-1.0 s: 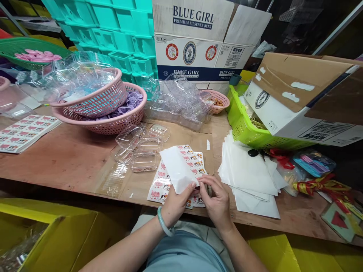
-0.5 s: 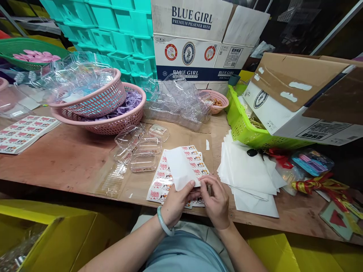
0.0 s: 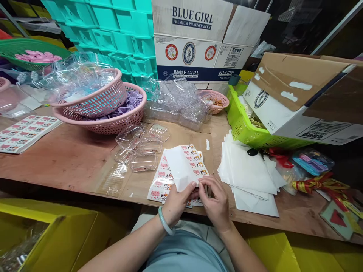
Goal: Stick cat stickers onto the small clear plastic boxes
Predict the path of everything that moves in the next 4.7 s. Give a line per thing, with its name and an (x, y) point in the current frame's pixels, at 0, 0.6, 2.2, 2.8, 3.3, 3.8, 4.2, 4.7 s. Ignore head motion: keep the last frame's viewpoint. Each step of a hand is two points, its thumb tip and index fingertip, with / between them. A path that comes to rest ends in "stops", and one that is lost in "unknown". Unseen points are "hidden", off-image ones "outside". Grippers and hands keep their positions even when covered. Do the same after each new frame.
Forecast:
partly used cat sticker sheet: (181, 168) (182, 169) (182, 151) (180, 153) stops
small clear plastic box: hidden hidden hidden (218, 131) (204, 141) (180, 173) (185, 171) (179, 174)
small clear plastic box: hidden hidden hidden hidden hidden (211, 137) (201, 143) (201, 143)
cat sticker: hidden (202, 180) hidden (234, 126) (221, 127) (228, 132) (197, 165) (194, 168)
left hand: (197, 182)/(198, 177) (196, 184)/(196, 181) (196, 179)/(198, 156) (196, 157)/(205, 137) (201, 151)/(201, 131) (181, 153)/(184, 151) (181, 164)/(186, 159) (180, 163)/(185, 160)
right hand: (202, 185)/(200, 186) (207, 180)/(206, 181) (202, 103)/(222, 89) (210, 137)/(233, 128) (205, 153)/(222, 125) (216, 138)/(223, 130) (196, 165)/(197, 171) (190, 169)/(191, 174)

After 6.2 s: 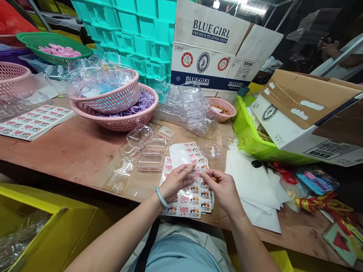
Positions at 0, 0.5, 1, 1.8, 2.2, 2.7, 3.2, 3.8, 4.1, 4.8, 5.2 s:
partly used cat sticker sheet: (186, 156) (186, 156) (186, 156) (187, 165) (187, 161) (186, 167) (191, 167) (184, 177) stops
small clear plastic box: (194, 177) (193, 177) (193, 176) (145, 170) (121, 167) stops
small clear plastic box: (210, 150) (210, 150) (210, 150) (210, 150) (210, 150) (210, 150) (210, 150) (210, 150) (210, 150) (207, 146) (198, 165)
cat sticker: (209, 177) (204, 176) (198, 174) hidden hidden hidden hidden hidden hidden hidden hidden
cat sticker: hidden hidden hidden hidden hidden hidden hidden (193, 173) (205, 173) (213, 133) (218, 141)
left hand: (193, 167)/(196, 166) (192, 166)/(196, 166) (197, 175)/(195, 166) unknown
right hand: (200, 173)/(199, 175) (199, 173)/(197, 178) (201, 173)/(201, 170) (201, 173)/(203, 162) (191, 180)/(186, 175) (196, 186)/(198, 175) (207, 179)/(201, 175) (194, 189)/(194, 173) (212, 172)/(209, 171) (206, 163)/(217, 133) (200, 176)/(214, 144)

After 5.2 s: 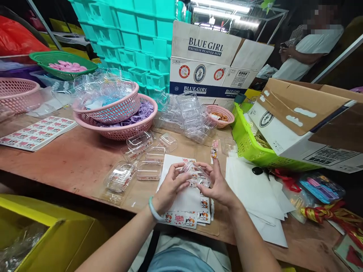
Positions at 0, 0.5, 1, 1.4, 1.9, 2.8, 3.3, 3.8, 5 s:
partly used cat sticker sheet: (181, 190) (181, 190) (181, 190) (181, 190) (181, 190) (181, 190) (176, 183) (176, 190) (188, 184)
small clear plastic box: (196, 174) (193, 178) (193, 180) (192, 181) (192, 180) (195, 179) (151, 153) stops
cat sticker: (215, 149) (211, 173) (205, 180) (200, 181) (198, 181) (199, 181) hidden hidden hidden
left hand: (187, 172)/(185, 164) (186, 179)/(187, 170) (186, 181)/(188, 170) (185, 181)/(188, 170) (186, 181)/(188, 170) (193, 182)/(191, 173) (153, 161)/(149, 147) (166, 195)/(158, 214) (190, 196)/(193, 188)
right hand: (198, 186)/(211, 152) (210, 175)/(211, 175) (204, 182)/(205, 180) (198, 180)/(201, 183) (197, 180)/(200, 183) (200, 177)/(211, 163) (188, 199)/(192, 178) (191, 212)/(183, 204) (198, 193)/(197, 183)

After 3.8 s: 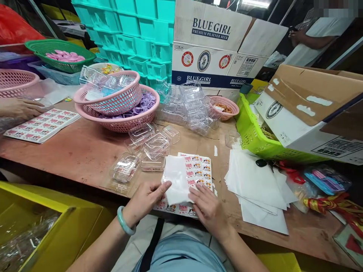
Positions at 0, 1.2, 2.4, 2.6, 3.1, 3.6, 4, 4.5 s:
partly used cat sticker sheet: (181, 180) (193, 174) (194, 177) (194, 178) (193, 178) (193, 179) (207, 181) (207, 181)
cat sticker: hidden hidden hidden hidden hidden hidden (243, 172) (212, 168)
left hand: (171, 185)/(164, 203) (195, 186)/(197, 178) (194, 186)/(196, 179) (192, 188)/(195, 178) (193, 189)/(196, 180) (199, 187)/(202, 182) (186, 184)/(175, 163) (211, 168)/(216, 171)
right hand: (196, 201)/(187, 194) (203, 184)/(202, 174) (208, 178)/(204, 177) (205, 182)/(204, 177) (207, 182)/(205, 178) (206, 182)/(202, 183) (245, 173)/(244, 171) (214, 181)/(213, 172)

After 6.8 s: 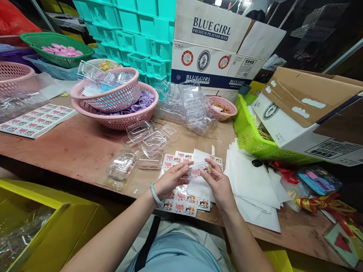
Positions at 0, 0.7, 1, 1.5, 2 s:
small clear plastic box: (196, 170) (196, 170) (197, 170) (188, 169) (91, 148)
left hand: (189, 166)/(194, 163) (190, 166)/(194, 162) (195, 171)/(195, 164) (188, 179)/(188, 164) (97, 157)/(86, 151)
right hand: (202, 171)/(200, 170) (202, 171)/(199, 169) (201, 171)/(199, 172) (203, 162)/(202, 156) (153, 165)/(165, 130)

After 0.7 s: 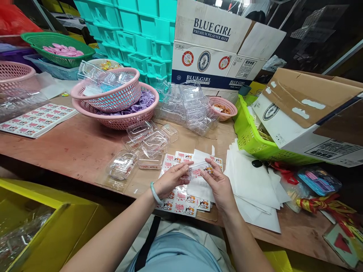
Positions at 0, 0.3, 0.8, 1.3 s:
small clear plastic box: (196, 170) (197, 170) (188, 169) (92, 148)
left hand: (190, 166)/(195, 163) (195, 172)/(195, 164) (188, 179)/(188, 164) (98, 157)/(87, 151)
right hand: (202, 171)/(199, 170) (201, 171)/(199, 172) (203, 162)/(202, 156) (153, 165)/(166, 131)

